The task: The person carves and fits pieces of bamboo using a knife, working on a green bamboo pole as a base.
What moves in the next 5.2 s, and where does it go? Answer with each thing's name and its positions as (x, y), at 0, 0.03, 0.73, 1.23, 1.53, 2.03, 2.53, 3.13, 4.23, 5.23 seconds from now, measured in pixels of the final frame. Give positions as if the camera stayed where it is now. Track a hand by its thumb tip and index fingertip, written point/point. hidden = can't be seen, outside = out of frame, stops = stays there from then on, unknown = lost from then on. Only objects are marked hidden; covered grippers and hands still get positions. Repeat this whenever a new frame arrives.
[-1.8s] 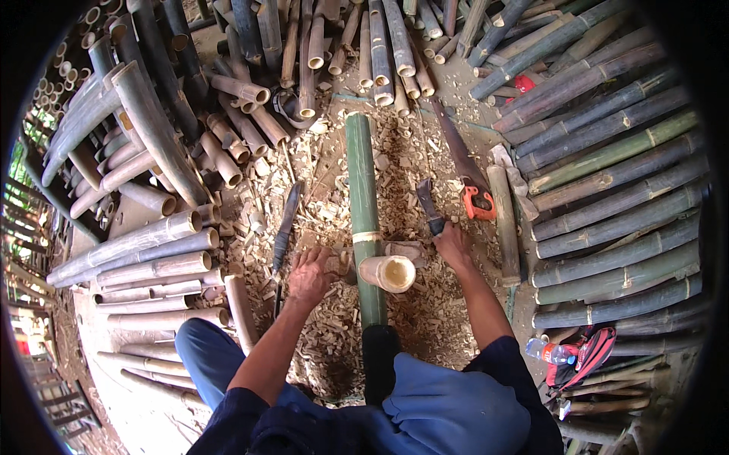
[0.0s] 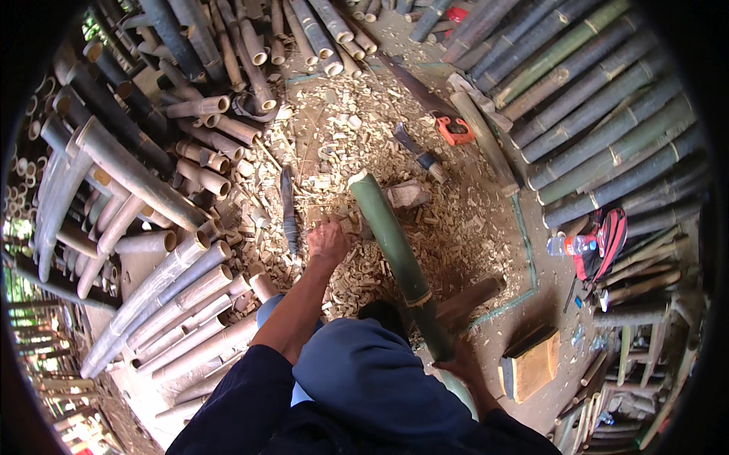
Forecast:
green bamboo pole with brown side piece: (412, 287) (410, 288) (407, 292) (403, 292) (406, 291) (407, 292) (378, 252) (382, 258) (388, 234) (388, 234)
long knife with black handle: (288, 212) (288, 212) (288, 212) (288, 212) (288, 212) (288, 212) (288, 212) (288, 212) (426, 196) (414, 205)
left hand: (351, 238)/(333, 223) (350, 239)/(332, 222) (345, 242)/(326, 214) (330, 241)/(324, 212) (389, 230)/(375, 230) (395, 228)/(381, 227) (390, 232)/(373, 233) (393, 241)/(374, 241) (422, 251)/(393, 225) (277, 407)/(274, 422)
right hand: (432, 369)/(442, 344) (432, 372)/(445, 347) (434, 384)/(452, 370) (436, 382)/(452, 367) (435, 382)/(450, 367) (435, 382)/(450, 366) (452, 354)/(460, 347) (478, 276)/(479, 281) (417, 212)/(408, 204) (406, 273)/(410, 279)

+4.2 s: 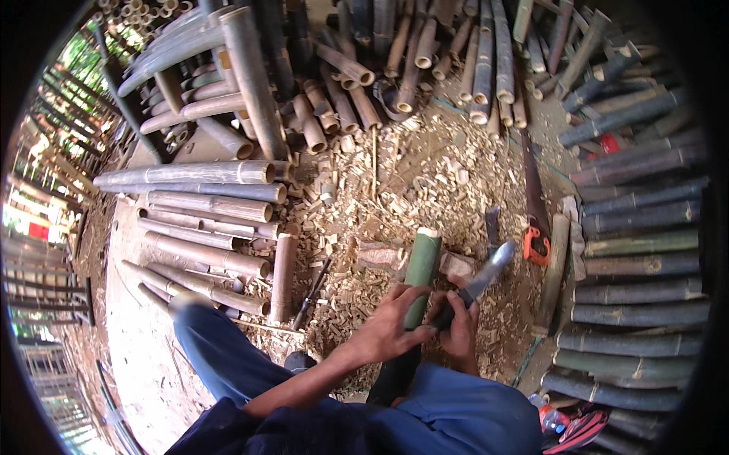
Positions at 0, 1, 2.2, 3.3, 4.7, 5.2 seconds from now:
long knife with black handle: (473, 287) (457, 280) stops
thick brown bamboo tube: (205, 254) (205, 254) (201, 253) (166, 245) (278, 224) (279, 247)
left hand: (430, 329)/(426, 290) (220, 336)/(207, 344) (235, 263)/(227, 269) (133, 239)/(154, 217) (293, 215)/(292, 208) (294, 213)/(293, 208)
right hand: (455, 294)/(454, 280) (406, 331)/(405, 338) (402, 331)/(402, 336) (401, 331)/(399, 337) (402, 321)/(417, 308) (417, 307)/(425, 299)

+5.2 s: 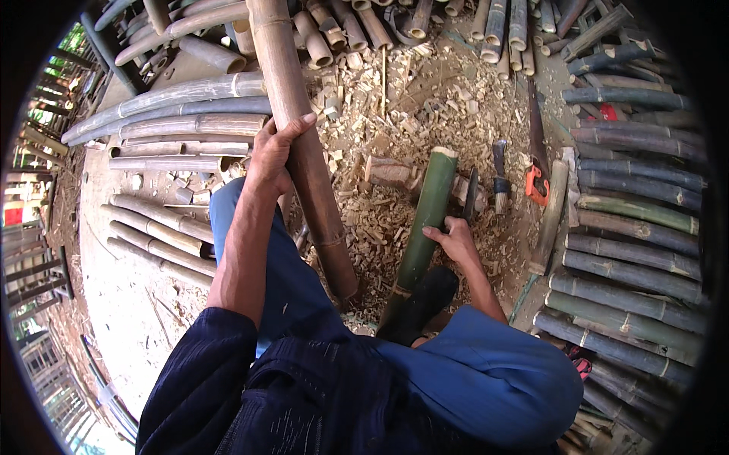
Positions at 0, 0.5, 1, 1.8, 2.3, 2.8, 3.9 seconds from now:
thick brown bamboo tube: (302, 148) (219, 135) (155, 177) (166, 199) stops
left hand: (311, 117)/(302, 117) (245, 128)/(233, 114) (175, 156)/(180, 158) (171, 191)/(185, 200) (194, 182)/(180, 199) (192, 194)/(166, 203) (207, 168)/(182, 178)
right hand: (425, 232)/(431, 225) (430, 233)/(442, 232) (431, 230)/(443, 232) (428, 230)/(448, 221) (429, 233)/(438, 227) (427, 231)/(436, 229) (433, 231)/(452, 224)

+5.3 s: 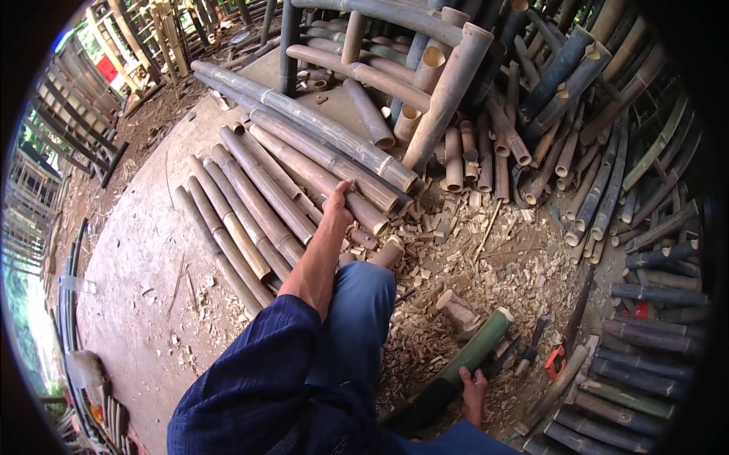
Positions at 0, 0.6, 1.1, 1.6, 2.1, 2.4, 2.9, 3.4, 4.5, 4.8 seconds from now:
long knife with black handle: (502, 359) (502, 359) (502, 359) (502, 359) (502, 359) (501, 360) (499, 361) (499, 361) (489, 375) (482, 373)
brown bamboo tube with middle node: (325, 159) (331, 163) (457, 172) (519, 296) (575, 311) (512, 273) (487, 275) (490, 278) (476, 278) (479, 276)
left hand: (350, 177)/(350, 184) (350, 173)/(350, 165) (472, 243)/(470, 229) (472, 270)/(500, 227) (491, 323)/(508, 285) (496, 310)/(490, 280) (502, 268)/(492, 261) (498, 263)/(502, 272) (482, 259)/(503, 269) (483, 255)/(510, 266)
right hand: (465, 367)/(472, 369) (464, 368)/(467, 368) (474, 366)/(493, 348) (482, 392)/(489, 365) (511, 381)/(507, 376) (480, 371)/(488, 371) (480, 374)/(483, 371) (480, 371)/(483, 370) (471, 381)/(462, 381) (463, 380)/(456, 381)

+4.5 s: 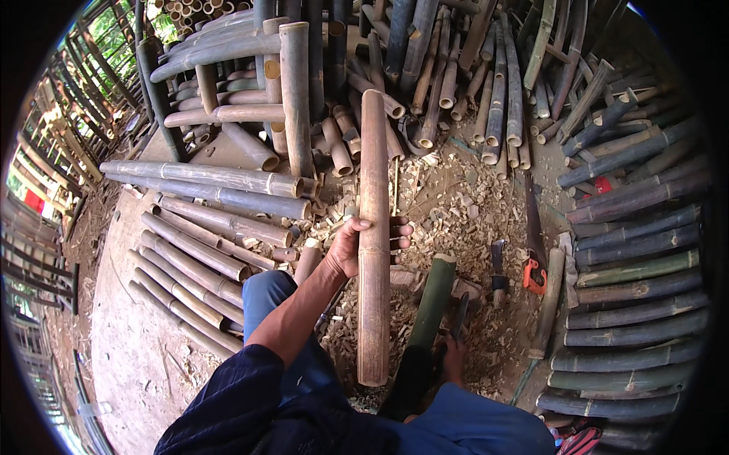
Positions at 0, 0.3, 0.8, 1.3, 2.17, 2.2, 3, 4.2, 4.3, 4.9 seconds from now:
long knife with black handle: (458, 322) (453, 323) (454, 325) (456, 329) (483, 271) (483, 270) (474, 269) hidden hidden (462, 305)
brown bamboo tube with middle node: (374, 241) (371, 239) (380, 224) (394, 212) (532, 302) (532, 301) (522, 299) (527, 293) (530, 294) (527, 280)
left hand: (369, 222)/(404, 220) (364, 218)/(406, 214) (374, 216)/(374, 198) (412, 236)/(403, 206) (540, 318)/(553, 279) (541, 317)/(553, 279) (539, 309)/(545, 282) (528, 303)/(536, 271) (529, 305)/(537, 269) (527, 283)/(530, 245)
right hand: (449, 335)/(442, 339) (444, 338)/(438, 341) (445, 339)/(442, 340) (440, 339)/(437, 334) (452, 317)/(461, 308) (452, 317)/(460, 308) (450, 316)/(465, 305) (467, 308)/(474, 294) (477, 311)/(483, 299) (500, 333)/(504, 328)

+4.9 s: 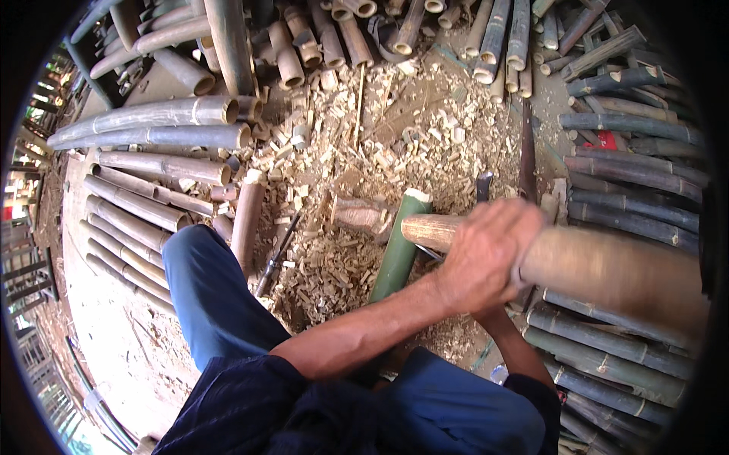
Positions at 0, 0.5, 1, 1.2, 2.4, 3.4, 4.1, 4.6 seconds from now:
long knife with black handle: (435, 255) (466, 247) (445, 262) (440, 254) hidden (460, 223) (378, 192) (385, 195)
brown bamboo tube with middle node: (526, 256) (495, 111) (474, 98) (483, 102) (504, 215) (508, 205) stops
pale bamboo club: (549, 209) (549, 209) (549, 209) (549, 209) (549, 209) (549, 209) (532, 251) (536, 234)
left hand: (525, 261)/(539, 215) (513, 131)/(487, 93) (498, 111)/(473, 81) (505, 117)/(477, 85) (372, 180)/(423, 193) (424, 262)/(437, 238) (370, 197)/(341, 186) (372, 199)/(348, 189)
right hand: (477, 283)/(482, 277) (490, 270)/(494, 271) (450, 277)/(455, 270) (440, 266)/(452, 269) (475, 305)/(493, 300) (487, 248)/(488, 234) (523, 278)/(521, 271) (522, 277)/(523, 237)

